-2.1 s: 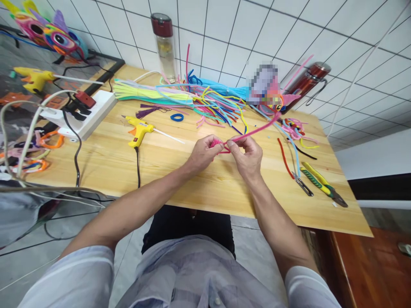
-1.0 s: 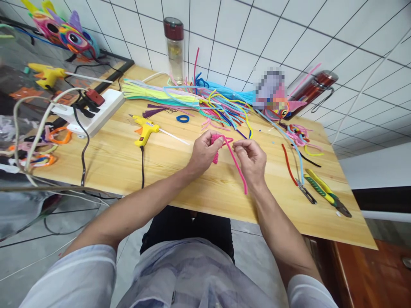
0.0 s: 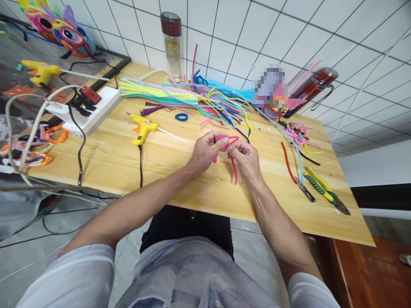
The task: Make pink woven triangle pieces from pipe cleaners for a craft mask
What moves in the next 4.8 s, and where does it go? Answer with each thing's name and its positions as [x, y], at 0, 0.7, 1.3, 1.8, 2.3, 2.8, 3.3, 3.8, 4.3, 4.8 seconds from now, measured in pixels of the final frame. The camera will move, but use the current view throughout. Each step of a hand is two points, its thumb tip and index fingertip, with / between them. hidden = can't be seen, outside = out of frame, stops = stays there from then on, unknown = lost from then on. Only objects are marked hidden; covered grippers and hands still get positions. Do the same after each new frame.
pink pipe cleaner weave with loose tail: [224, 142] [222, 146] [221, 145] [222, 147] [221, 148] [221, 147] [222, 149] [224, 146] [228, 143] [233, 147]
left hand: [230, 139]/[227, 140] [227, 138]/[223, 141] [226, 136]/[221, 139] [226, 137]/[222, 141] [227, 137]/[221, 143] [225, 136]/[220, 142] [228, 141]/[222, 143] [233, 144]/[224, 144] [225, 145]/[231, 138] [228, 150]/[231, 151]

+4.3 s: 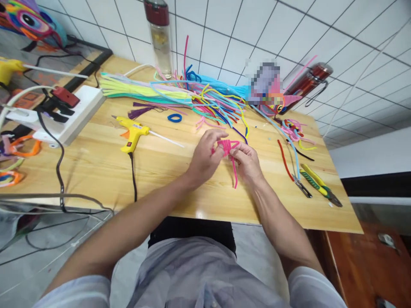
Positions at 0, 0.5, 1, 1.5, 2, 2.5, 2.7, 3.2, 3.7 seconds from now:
pink pipe cleaner weave with loose tail: [227, 146] [232, 149] [226, 151] [228, 156] [226, 156] [224, 154] [222, 150] [217, 143] [221, 145]
left hand: [224, 148]/[229, 141] [227, 152]/[230, 153] [231, 153]/[226, 151] [231, 157]/[226, 157] [230, 155]/[224, 158] [229, 154]/[224, 155] [229, 150]/[222, 151] [220, 142]/[220, 143] [228, 143]/[224, 145]
right hand: [228, 151]/[230, 154] [228, 149]/[231, 152] [237, 142]/[236, 141] [234, 143]/[235, 146] [232, 144]/[236, 148] [231, 145]/[234, 149] [227, 148]/[228, 151] [231, 147]/[227, 152] [222, 149]/[227, 156]

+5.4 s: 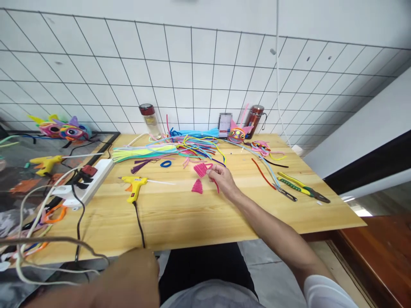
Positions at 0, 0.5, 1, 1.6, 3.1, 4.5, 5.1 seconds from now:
pink pipe cleaner weave with loose tail: [202, 169] [202, 171] [205, 162] [205, 141] [210, 143] [213, 152] [212, 152]
right hand: [206, 171]/[210, 175] [206, 172]/[209, 177] [208, 164]/[212, 169] [208, 143]/[213, 149] [216, 133]/[223, 149] [219, 137]/[221, 141] [217, 138]/[220, 142]

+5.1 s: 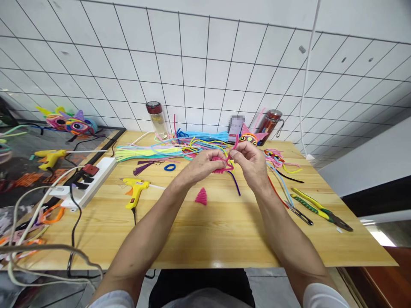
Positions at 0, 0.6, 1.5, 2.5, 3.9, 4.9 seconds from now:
pink pipe cleaner weave with loose tail: [222, 165] [216, 163] [203, 195] [205, 193] [202, 189] [201, 190]
left hand: [227, 165]/[223, 167] [224, 159]/[221, 161] [196, 200]/[198, 196] [201, 205]/[201, 195] [199, 194]/[199, 193] [200, 196]/[203, 191]
right hand: [229, 151]/[232, 154] [223, 154]/[225, 155] [211, 187]/[206, 183] [211, 188]/[212, 188] [205, 190]/[207, 192] [205, 184]/[208, 188]

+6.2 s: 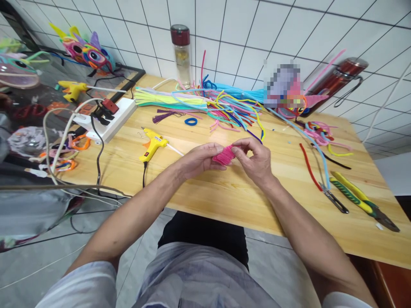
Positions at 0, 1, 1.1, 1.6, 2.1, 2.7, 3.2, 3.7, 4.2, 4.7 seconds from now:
pink pipe cleaner weave with loose tail: [224, 156] [230, 141] [232, 137] [239, 135] [237, 141] [232, 143] [229, 142] [226, 138] stops
left hand: [227, 148]/[225, 153] [234, 141]/[224, 143] [236, 136]/[226, 138] [241, 134]/[243, 132] [237, 142]/[240, 135] [243, 147]/[232, 143] [244, 146]/[230, 141] [241, 144]/[227, 139] [243, 143]/[229, 141] [240, 141]/[227, 141]
right hand: [232, 147]/[232, 148] [235, 143]/[236, 137] [233, 142]/[236, 142] [243, 142]/[244, 147] [241, 146]/[242, 149] [239, 150]/[239, 152] [241, 150]/[243, 153] [243, 147]/[243, 150] [248, 149]/[247, 153] [245, 147]/[247, 152]

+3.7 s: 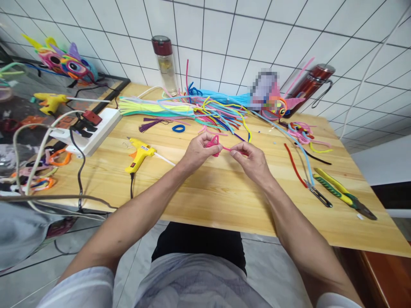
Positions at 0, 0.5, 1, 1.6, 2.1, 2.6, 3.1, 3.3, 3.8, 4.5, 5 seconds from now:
pink pipe cleaner weave with loose tail: [213, 144] [214, 144] [213, 144] [213, 145] [219, 147] [214, 153] [207, 155] [209, 155] [215, 151] stops
yellow hot glue gun: [141, 152] [141, 152] [141, 152] [141, 152] [141, 152] [141, 150] [134, 146] stops
left hand: [227, 148]/[214, 144] [229, 148]/[216, 146] [226, 146]/[214, 146] [229, 148]/[215, 146] [231, 150]/[222, 147] [147, 162]/[143, 156] [178, 153]/[175, 147] [222, 159]/[216, 160] [224, 153]/[219, 155] [221, 155]/[210, 161] [221, 155]/[210, 163]
right hand: [230, 152]/[230, 154] [235, 153]/[235, 157] [232, 151]/[234, 156] [232, 151]/[231, 153] [228, 154]/[228, 155] [223, 157]/[222, 158] [218, 159]/[218, 163] [219, 159]/[220, 164] [228, 157]/[227, 161] stops

